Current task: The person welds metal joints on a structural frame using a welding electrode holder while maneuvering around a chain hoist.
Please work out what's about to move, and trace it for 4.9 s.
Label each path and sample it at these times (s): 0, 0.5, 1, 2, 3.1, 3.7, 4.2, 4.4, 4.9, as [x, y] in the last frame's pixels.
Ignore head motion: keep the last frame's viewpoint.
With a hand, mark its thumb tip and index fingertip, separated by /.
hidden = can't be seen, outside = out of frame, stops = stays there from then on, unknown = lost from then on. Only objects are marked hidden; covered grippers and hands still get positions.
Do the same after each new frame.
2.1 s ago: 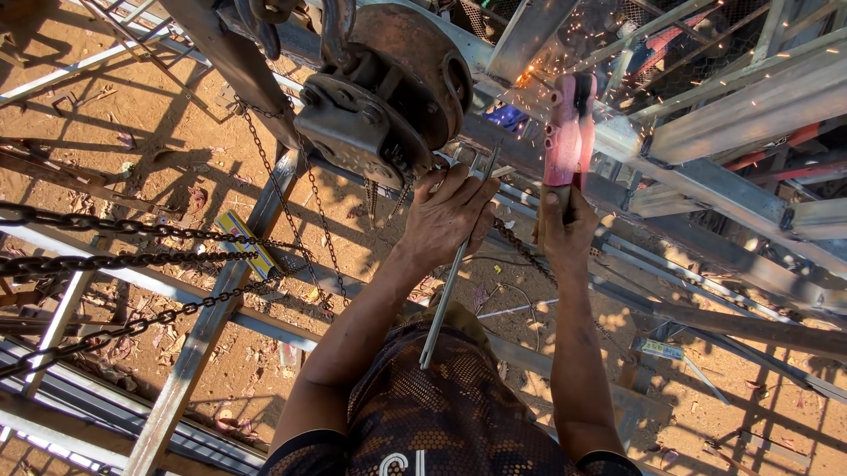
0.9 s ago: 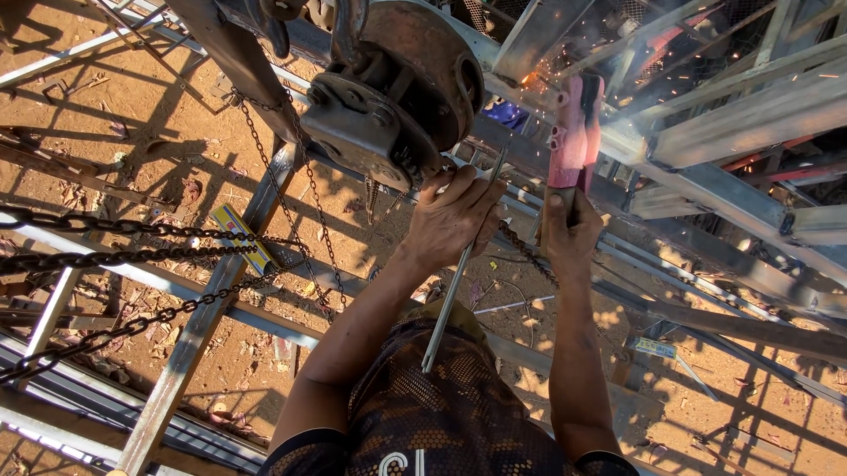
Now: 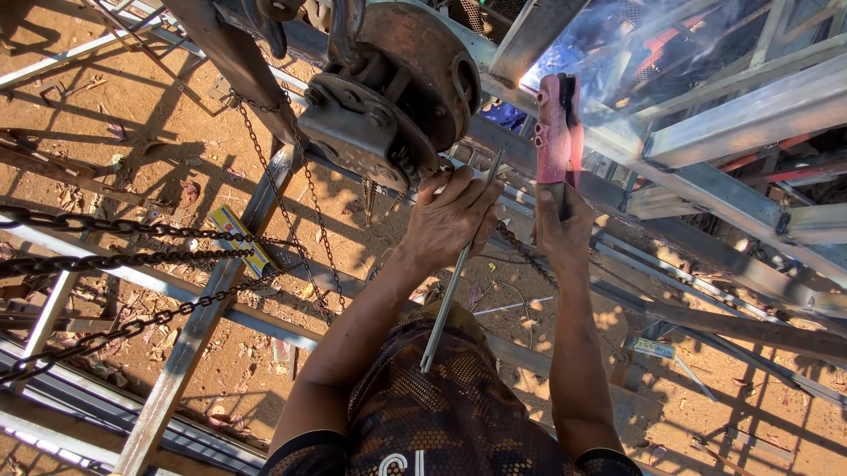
pink electrode holder: [557, 148] [564, 147] [563, 146] [804, 229] outside outside outside outside [733, 72]
bundle of welding rods: [459, 260] [461, 260] [459, 260] [452, 261] [422, 158] [384, 13] [429, 32] [333, 14] [651, 32]
left hand: [497, 206]/[501, 188] [498, 206]/[503, 188] [496, 206]/[500, 191] [490, 210]/[498, 183] [494, 85]/[510, 78] outside outside outside outside
right hand: [548, 194]/[534, 211] [553, 195]/[538, 207] [553, 195]/[536, 201] [701, 253]/[745, 233] [702, 60]/outside outside outside outside [662, 130]/[620, 93]

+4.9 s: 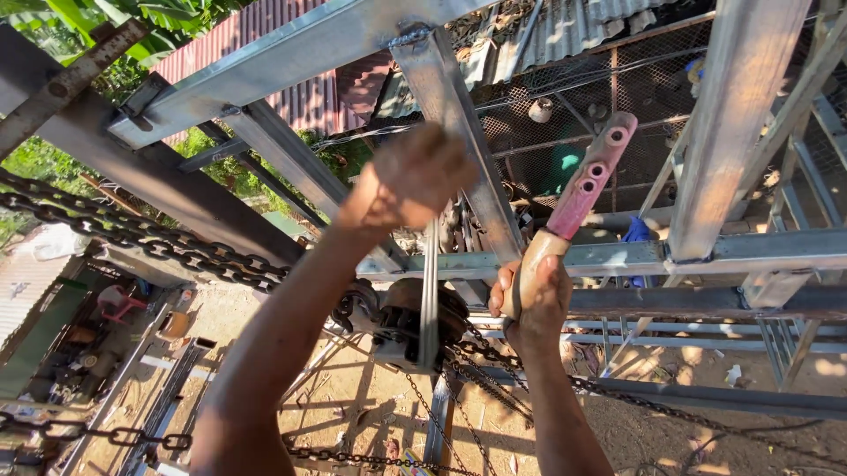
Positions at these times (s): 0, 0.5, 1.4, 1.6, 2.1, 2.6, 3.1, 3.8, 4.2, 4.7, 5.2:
pink electrode holder: [572, 212] [587, 215] [615, 222] [615, 219] [579, 194] [490, 158] [465, 152] [475, 156] [461, 148] stops
bundle of welding rods: [430, 258] [432, 211] [476, 251] [487, 266] [438, 322] [390, 350] [375, 356] [369, 353] stops
left hand: [450, 174]/[453, 179] [478, 126]/[468, 121] [503, 172]/[475, 168] [500, 193]/[470, 183] [472, 255]/[471, 255] [420, 286]/[431, 243] [415, 289]/[418, 237] [406, 287]/[419, 242] [402, 281]/[408, 237] [405, 278]/[403, 234] [409, 280]/[412, 234]
right hand: [554, 259]/[522, 253] [573, 258]/[538, 251] [592, 268]/[559, 261] [593, 269]/[556, 277] [566, 258]/[529, 247] [468, 196]/[435, 213] [448, 193]/[423, 198] [456, 193]/[428, 195] [443, 188]/[415, 186] [436, 187]/[408, 189] [441, 187]/[418, 185]

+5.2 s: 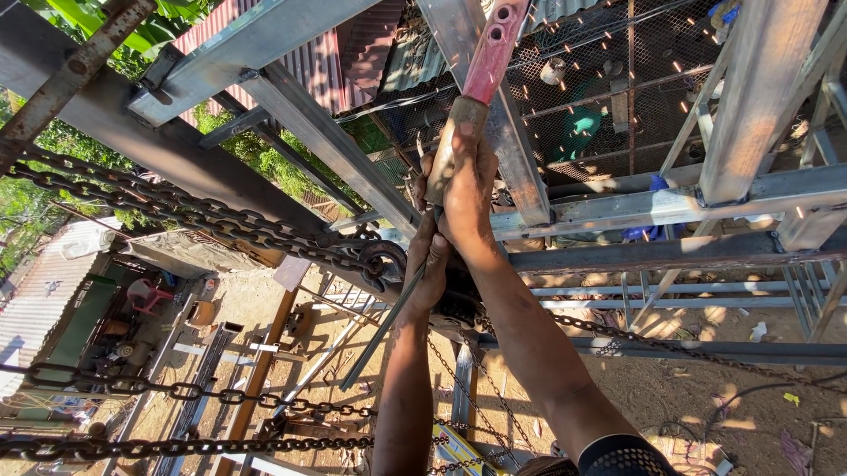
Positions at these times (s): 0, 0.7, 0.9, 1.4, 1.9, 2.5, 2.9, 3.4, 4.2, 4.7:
pink electrode holder: [479, 87] [477, 90] [476, 87] [510, 101] [466, 89] [474, 98] [465, 83] [478, 89] [476, 91] [462, 91]
bundle of welding rods: [404, 294] [399, 298] [398, 297] [393, 301] [381, 298] [377, 299] [381, 305] [382, 302] [385, 306] [388, 311]
left hand: [442, 220]/[439, 180] [434, 225]/[441, 186] [433, 227]/[439, 188] [429, 226]/[430, 193] [406, 229]/[414, 195] [403, 237]/[409, 211] [409, 234]/[420, 203] [402, 237]/[420, 211] [417, 229]/[425, 197] [416, 235]/[432, 204]
right hand: [465, 129]/[441, 132] [465, 131]/[440, 136] [464, 134]/[443, 134] [478, 139]/[460, 141] [450, 150]/[438, 144] [447, 128]/[432, 127] [447, 134]/[417, 136] [457, 131]/[431, 128] [459, 131]/[431, 133] [453, 130]/[427, 132]

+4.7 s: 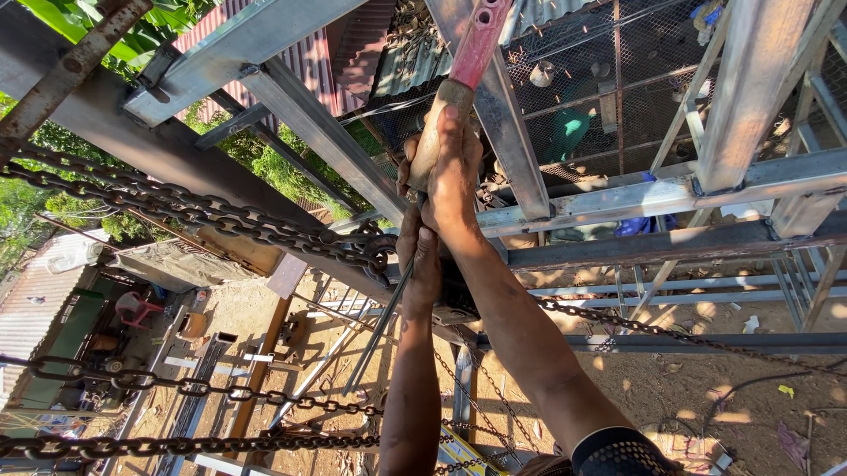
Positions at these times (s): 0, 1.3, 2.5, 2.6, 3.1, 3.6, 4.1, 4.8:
pink electrode holder: [464, 74] [465, 75] [466, 75] [476, 81] [467, 72] [479, 78] [467, 73] [602, 222]
bundle of welding rods: [394, 296] [398, 302] [404, 303] [404, 303] [404, 305] [405, 305] [406, 303] [430, 295]
left hand: [422, 219]/[436, 189] [428, 224]/[440, 193] [433, 226]/[438, 192] [437, 226]/[441, 191] [437, 223]/[442, 188] [439, 226]/[444, 191] [436, 226]/[443, 190] [460, 233]/[484, 209]
right hand: [456, 112]/[429, 117] [455, 118]/[434, 116] [456, 115]/[431, 124] [466, 115]/[439, 128] [458, 111]/[432, 124] [464, 115]/[443, 129] [457, 112]/[432, 126] [586, 279]/[603, 260]

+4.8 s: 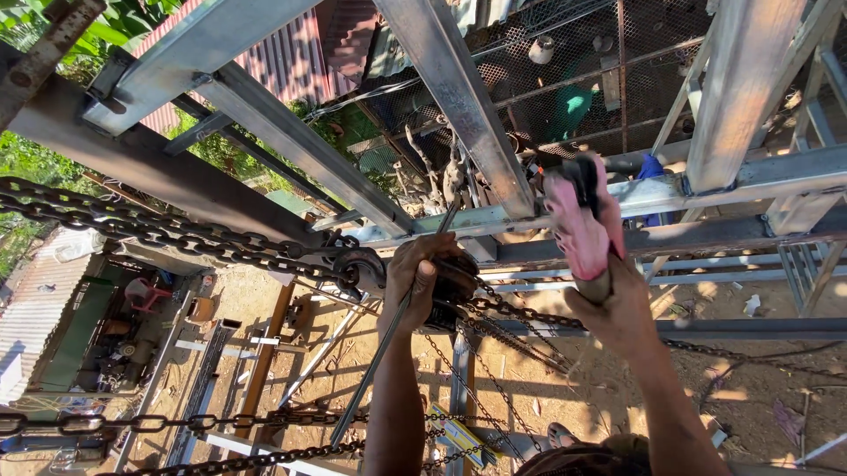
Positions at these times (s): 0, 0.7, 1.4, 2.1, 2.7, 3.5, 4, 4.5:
pink electrode holder: [585, 231] [770, 230] [742, 276] [784, 259] [709, 302] [679, 337] [672, 350] [668, 351]
bundle of welding rods: [394, 324] [406, 312] [534, 446] [525, 430] [491, 394] [502, 388] [504, 415] [479, 420]
single welding rod: hidden hidden hidden hidden [533, 366] [525, 370] [462, 431] [457, 425]
left hand: [424, 259]/[453, 229] [431, 244]/[440, 221] [585, 402]/[599, 390] [544, 401]/[558, 398] [550, 373]/[544, 381] [564, 349]/[565, 364] [555, 365]/[565, 390] [563, 372]/[555, 389]
right hand: [568, 291]/[586, 272] [744, 300]/[741, 252] [769, 300]/[766, 258] [747, 298]/[753, 260] [659, 378]/[638, 324] [642, 397]/[623, 350] [642, 405]/[627, 362] [656, 412]/[638, 358]

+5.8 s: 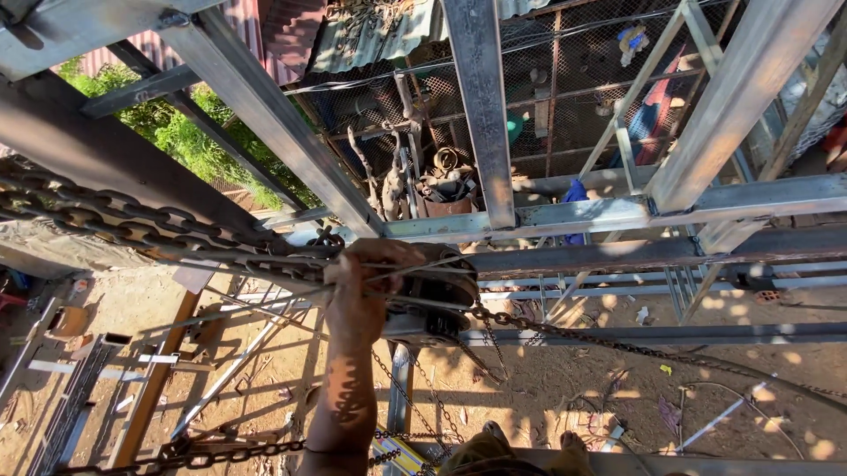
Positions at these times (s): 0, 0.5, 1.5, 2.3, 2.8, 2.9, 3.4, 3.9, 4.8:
pink electrode holder: hidden [748, 373] [616, 293] [600, 283] [596, 284] [606, 291] [599, 283] [597, 283] [606, 290]
bundle of welding rods: [324, 284] [361, 268] [494, 342] [481, 351] [471, 347] [475, 350] [477, 347] [476, 349] [482, 355]
single welding rod: hidden [774, 230] [612, 99] [585, 81] [579, 88] [595, 87] [588, 81] [589, 92] [608, 88]
left hand: [334, 253]/[392, 255] [459, 257]/[471, 275] [578, 349]/[587, 301] [565, 350]/[579, 295] [556, 351]/[573, 297] [558, 353]/[575, 297] [547, 332]/[571, 292] [550, 327]/[578, 292] [554, 346]/[578, 298]

